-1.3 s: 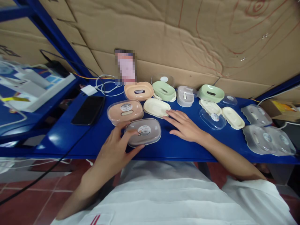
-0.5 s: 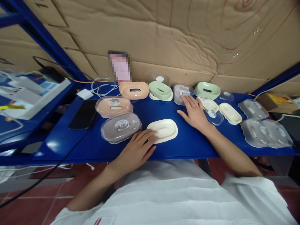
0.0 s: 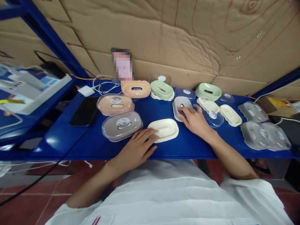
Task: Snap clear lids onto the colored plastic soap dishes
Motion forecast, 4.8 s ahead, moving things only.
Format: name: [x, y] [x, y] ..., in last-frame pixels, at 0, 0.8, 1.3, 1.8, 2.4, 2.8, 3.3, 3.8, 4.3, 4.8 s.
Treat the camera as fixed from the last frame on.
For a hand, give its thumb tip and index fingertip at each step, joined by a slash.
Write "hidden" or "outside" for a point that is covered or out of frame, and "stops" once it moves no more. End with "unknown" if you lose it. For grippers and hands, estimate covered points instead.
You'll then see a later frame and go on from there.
cream soap dish base: [163, 130] [163, 133] [163, 133] [160, 139] hidden hidden hidden hidden hidden hidden
gray slotted soap dish: [182, 108] [182, 114] [180, 108] [159, 125] [158, 128] [160, 127] [159, 127] [163, 131] stops
clear lid with sticker: [213, 117] [213, 117] [213, 117] [213, 117] [213, 117] [213, 117] [205, 114] [178, 118] [162, 129] [163, 127]
left hand: [155, 146]/[160, 140] [155, 147]/[157, 143] [155, 148]/[158, 144] [153, 144]/[160, 135] [153, 143]/[160, 138] [155, 145]/[161, 137] [154, 146]/[161, 137] [153, 145]/[159, 138] [152, 141]/[157, 134] [152, 143]/[158, 135]
right hand: [179, 115]/[177, 112] [178, 117]/[176, 109] [184, 115]/[177, 107] [166, 143]/[156, 135] [168, 140]/[157, 138] [186, 121]/[178, 114] [201, 120]/[198, 106] [181, 132]/[176, 112] [168, 145]/[158, 130] [169, 143]/[159, 129]

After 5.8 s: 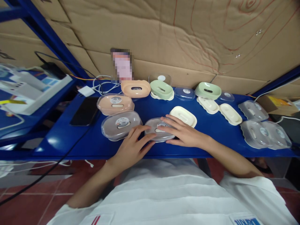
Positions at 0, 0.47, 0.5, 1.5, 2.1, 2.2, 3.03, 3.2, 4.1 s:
gray soap dish with clear lid: [121, 125] [114, 127] stops
gray slotted soap dish: [160, 129] [163, 116] [163, 116] [149, 113] stops
clear lid with sticker: [160, 128] [164, 114] [164, 114] [149, 111] stops
green slotted soap dish: [162, 88] [162, 88] [162, 88] [162, 88] [163, 91] [163, 90] [186, 125] [178, 128] [166, 135]
clear lid with sticker: [185, 93] [185, 93] [185, 93] [185, 93] [185, 93] [185, 93] [185, 93] [185, 93] [185, 105]
left hand: [151, 141]/[155, 136] [147, 133]/[146, 127] [146, 132]/[145, 127] [157, 149]/[159, 144] [157, 149]/[159, 145] [156, 149]/[159, 145] [156, 148]/[162, 141] [155, 148]/[163, 138] [156, 148]/[160, 142]
right hand: [167, 142]/[158, 128] [172, 125]/[168, 115] [172, 125]/[168, 115] [171, 103]/[168, 94] [168, 101]/[167, 91] [165, 98]/[164, 91] [194, 139]/[186, 130] [189, 139]/[178, 132] [185, 114]/[186, 100]

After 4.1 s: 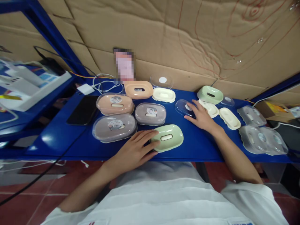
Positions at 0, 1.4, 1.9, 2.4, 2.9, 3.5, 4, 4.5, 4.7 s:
green slotted soap dish: [167, 137] [163, 134] [173, 124] [190, 98] stops
clear lid with sticker: [186, 108] [163, 132] [173, 122] [191, 96] stops
cream soap dish base: [164, 95] [164, 95] [164, 95] [163, 95] [168, 133] [161, 141] [163, 140] [163, 136] [164, 136]
peach slotted soap dish: [139, 89] [139, 89] [139, 89] [139, 89] [139, 89] [143, 91] [181, 112] [174, 107] [179, 105]
left hand: [156, 151]/[160, 144] [153, 145]/[158, 134] [153, 146]/[157, 134] [153, 147]/[157, 138] [155, 151]/[162, 140] [155, 153]/[161, 145] stops
right hand: [185, 116]/[187, 103] [173, 143]/[168, 127] [181, 134]/[175, 119] [174, 109]/[171, 97] [181, 144]/[174, 139] [156, 95]/[156, 97] [188, 103]/[183, 107] [180, 112]/[179, 115] [195, 98]/[190, 98]

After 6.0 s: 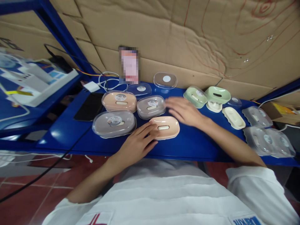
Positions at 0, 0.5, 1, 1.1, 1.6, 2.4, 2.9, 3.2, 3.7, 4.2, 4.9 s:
peach slotted soap dish: [164, 128] [164, 127] [165, 128] [165, 128] [163, 129] [162, 128] [176, 99] [179, 96] stops
clear lid with sticker: [165, 80] [175, 96] [178, 113] [172, 121] [164, 127] [163, 125] [177, 97] [180, 94] stops
clear lid with sticker: [139, 89] [139, 89] [139, 89] [139, 89] [139, 89] [139, 89] [139, 89] [139, 89] [151, 88] [169, 123] [169, 130]
left hand: [155, 141]/[161, 134] [156, 142]/[161, 134] [153, 140]/[161, 132] [153, 140]/[160, 126] [154, 140]/[157, 131] [154, 138]/[159, 128] [155, 141]/[160, 131] [156, 143]/[161, 134] [155, 144]/[160, 136] [156, 145]/[163, 131] [157, 147]/[164, 137]
right hand: [170, 112]/[161, 106] [180, 99]/[177, 96] [185, 121]/[179, 110] [183, 130]/[175, 119] [174, 139]/[163, 136] [173, 139]/[165, 130] [184, 105]/[180, 95] [151, 87]/[143, 88] [152, 98]/[145, 84] [170, 134]/[162, 114] [208, 109]/[207, 107]

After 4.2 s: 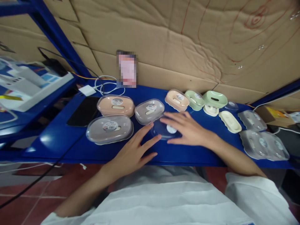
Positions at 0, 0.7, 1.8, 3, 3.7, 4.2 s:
clear lid with sticker: [167, 128] [167, 135] [157, 133] [151, 123] [151, 124] [156, 128]
cream soap dish base: [211, 111] [207, 110] [185, 130] hidden hidden hidden
green slotted soap dish: [215, 99] [215, 99] [216, 101] [180, 122] [180, 117] [185, 126]
left hand: [154, 151]/[161, 136] [155, 153]/[162, 142] [151, 145]/[155, 138] [153, 149]/[157, 135] [153, 148]/[157, 136] [151, 145]/[159, 130]
right hand: [168, 140]/[160, 119] [206, 113]/[204, 111] [212, 108]/[211, 104] [179, 133]/[173, 125] [184, 126]/[176, 118] [189, 134]/[179, 131]

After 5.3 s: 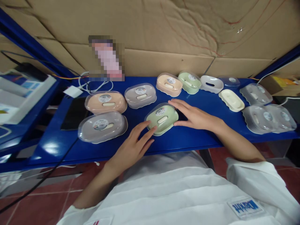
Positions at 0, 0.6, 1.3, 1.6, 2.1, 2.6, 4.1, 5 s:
gray soap dish with clear lid: [103, 127] [103, 127] [103, 127] [103, 127] [103, 127] [103, 127] [103, 127] [131, 111]
clear lid with sticker: [161, 116] [161, 114] [157, 115] [154, 118] [155, 119] [157, 121] [155, 121] [167, 98]
green slotted soap dish: [162, 120] [161, 118] [157, 118] [154, 121] [155, 121] [157, 123] [155, 123] [167, 100]
left hand: [150, 140]/[157, 127] [151, 142]/[160, 132] [150, 141]/[158, 132] [148, 137]/[154, 126] [148, 138]/[153, 130] [149, 139]/[154, 131] [147, 139]/[153, 134] [147, 129]/[148, 115]
right hand: [174, 125]/[168, 101] [172, 125]/[167, 109] [169, 122]/[160, 111] [167, 127]/[157, 113] [168, 126]/[158, 114] [171, 127]/[161, 119] [169, 128]/[158, 124] [213, 89]/[216, 80]

